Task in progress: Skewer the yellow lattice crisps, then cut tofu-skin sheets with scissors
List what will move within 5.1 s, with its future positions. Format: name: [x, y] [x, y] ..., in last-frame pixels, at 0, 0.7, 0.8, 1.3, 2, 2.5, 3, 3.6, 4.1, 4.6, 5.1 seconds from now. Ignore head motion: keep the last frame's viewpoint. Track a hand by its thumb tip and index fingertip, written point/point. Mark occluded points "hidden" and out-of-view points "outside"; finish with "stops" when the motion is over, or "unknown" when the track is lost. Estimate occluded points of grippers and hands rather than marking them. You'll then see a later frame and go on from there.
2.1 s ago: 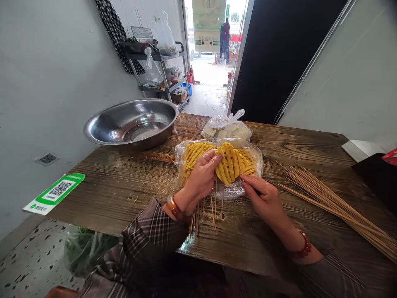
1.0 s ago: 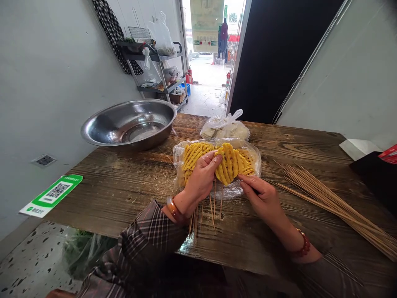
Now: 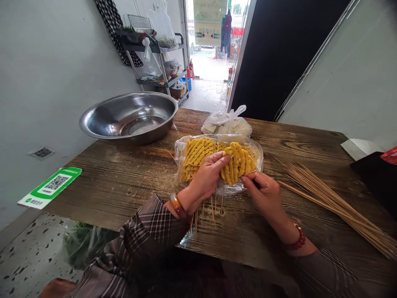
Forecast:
yellow lattice crisp: [233, 163] [224, 157] [224, 158] [226, 160] [237, 158] [219, 159] [213, 155] [211, 156] [203, 160] [214, 157] [214, 157]
bamboo skewer: [244, 176] [238, 176] [238, 176] [238, 175] [248, 172] [238, 173] [237, 179] [216, 185] [209, 182] [216, 186] [216, 186]
left hand: [236, 157]/[238, 157] [225, 147]/[227, 145] [225, 148]/[228, 146] [229, 150]/[232, 148] [209, 135]/[209, 130] [191, 129]/[194, 126] [193, 131]/[195, 127] [193, 131]/[196, 127] [196, 132]/[198, 128] [201, 132]/[202, 129] [198, 130]/[199, 128]
right hand: [242, 177]/[243, 186] [240, 181]/[236, 179] [241, 181]/[235, 179] [241, 180]/[235, 178] [249, 174]/[245, 172] [237, 172]/[234, 169] [227, 159]/[225, 162] [225, 167]/[226, 156] [215, 153]/[213, 151] [279, 174]/[275, 170] [284, 184]/[281, 183]

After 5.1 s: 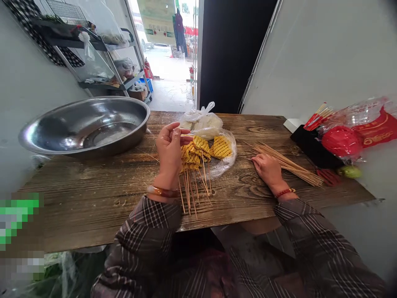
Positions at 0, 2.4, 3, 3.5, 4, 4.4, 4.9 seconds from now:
yellow lattice crisp: [221, 147] [227, 146] [218, 141] [208, 139] [201, 140] stops
bamboo skewer: [259, 155] [249, 140] [242, 155] [237, 150] [227, 160] [220, 167] [220, 166]
left hand: [180, 127]/[180, 125] [227, 145]/[222, 144] [211, 132]/[215, 129] [202, 131]/[204, 126] [198, 136]/[199, 128] [198, 143]/[197, 131] [199, 143]/[196, 131]
right hand: [254, 160]/[252, 161] [249, 137]/[242, 137] [242, 149]/[235, 151] [234, 146]/[232, 148] [225, 163]/[218, 157] [220, 170]/[209, 161] [221, 169]/[210, 160]

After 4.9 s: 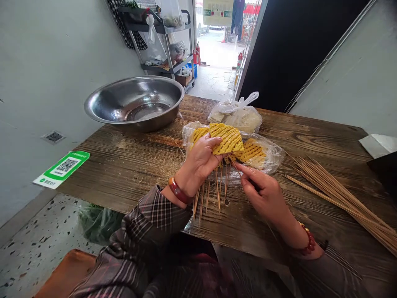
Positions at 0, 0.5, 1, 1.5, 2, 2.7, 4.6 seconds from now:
yellow lattice crisp: [226, 139] [226, 140] [230, 137] [234, 138] [235, 138] [237, 140] [239, 142]
bamboo skewer: [243, 176] [245, 175] [257, 184] [258, 183] [247, 167] [246, 165] [243, 165]
left hand: [225, 140]/[225, 124] [229, 141]/[225, 122] [240, 151]/[228, 120] [244, 154]/[231, 121] [246, 157]/[235, 127] [250, 159]/[235, 128] [248, 161]/[236, 132]
right hand: [243, 179]/[232, 164] [244, 178]/[233, 164] [248, 176]/[237, 162] [247, 174]/[237, 161] [248, 173]/[237, 162] [246, 171]/[239, 167] [243, 169]/[239, 168]

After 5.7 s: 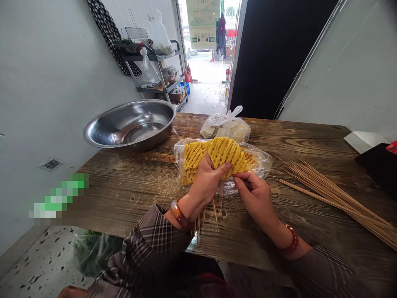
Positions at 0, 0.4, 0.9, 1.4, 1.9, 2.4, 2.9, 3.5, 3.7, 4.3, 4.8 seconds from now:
yellow lattice crisp: [226, 156] [223, 155] [226, 157] [220, 153] [220, 154] [223, 155] [221, 155] [222, 156] [222, 157] [220, 158] [218, 158]
left hand: [235, 163]/[229, 150] [230, 160]/[225, 152] [234, 163]/[227, 154] [228, 158]/[222, 149] [228, 158]/[222, 148] [232, 161]/[225, 153] [223, 153]/[220, 148] [225, 154]/[221, 146] [226, 155]/[222, 146] [219, 151]/[217, 146] [218, 151]/[218, 148]

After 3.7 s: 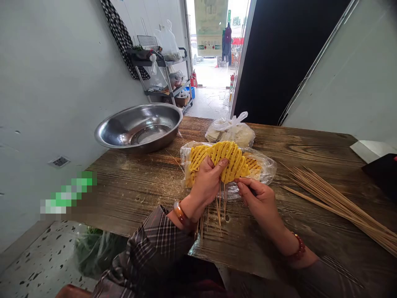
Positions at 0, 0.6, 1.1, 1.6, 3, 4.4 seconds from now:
yellow lattice crisp: [228, 161] [225, 162] [221, 162] [222, 163] [221, 165] [217, 165]
left hand: [232, 159]/[229, 150] [226, 155]/[223, 150] [225, 155]/[224, 152] [227, 156]/[227, 151] [223, 154]/[222, 149] [220, 152]/[220, 151]

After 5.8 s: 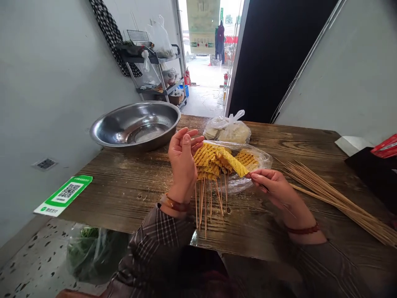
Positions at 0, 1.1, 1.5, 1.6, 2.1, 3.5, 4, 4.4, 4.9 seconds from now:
yellow lattice crisp: [230, 161] [221, 155] [223, 155] [223, 155] [223, 155] [223, 155] [223, 155] [223, 155] hidden
yellow lattice crisp: [247, 160] [247, 160] [247, 160] [247, 160] [247, 160] [248, 159] [242, 155] [245, 156] [237, 155]
bamboo skewer: [251, 175] [223, 184] [223, 186] [223, 186] [223, 186] hidden hidden hidden hidden
bamboo skewer: hidden hidden hidden hidden [296, 176] [287, 178] [287, 179] [287, 182] [287, 188]
left hand: [189, 133]/[189, 132] [196, 133]/[195, 131] [201, 136]/[200, 133] [202, 136]/[201, 133] [203, 138]/[202, 135] [248, 161]/[246, 164] [247, 158]/[243, 156] [248, 156]/[246, 157] [235, 150]/[236, 146]
right hand: [251, 175]/[248, 178] [232, 168]/[233, 171] [292, 172]/[288, 171] [298, 173]/[294, 170] [297, 176]/[295, 177] [285, 149]/[282, 150] [285, 151]/[280, 151] [285, 155]/[279, 152] [279, 165]/[270, 160]

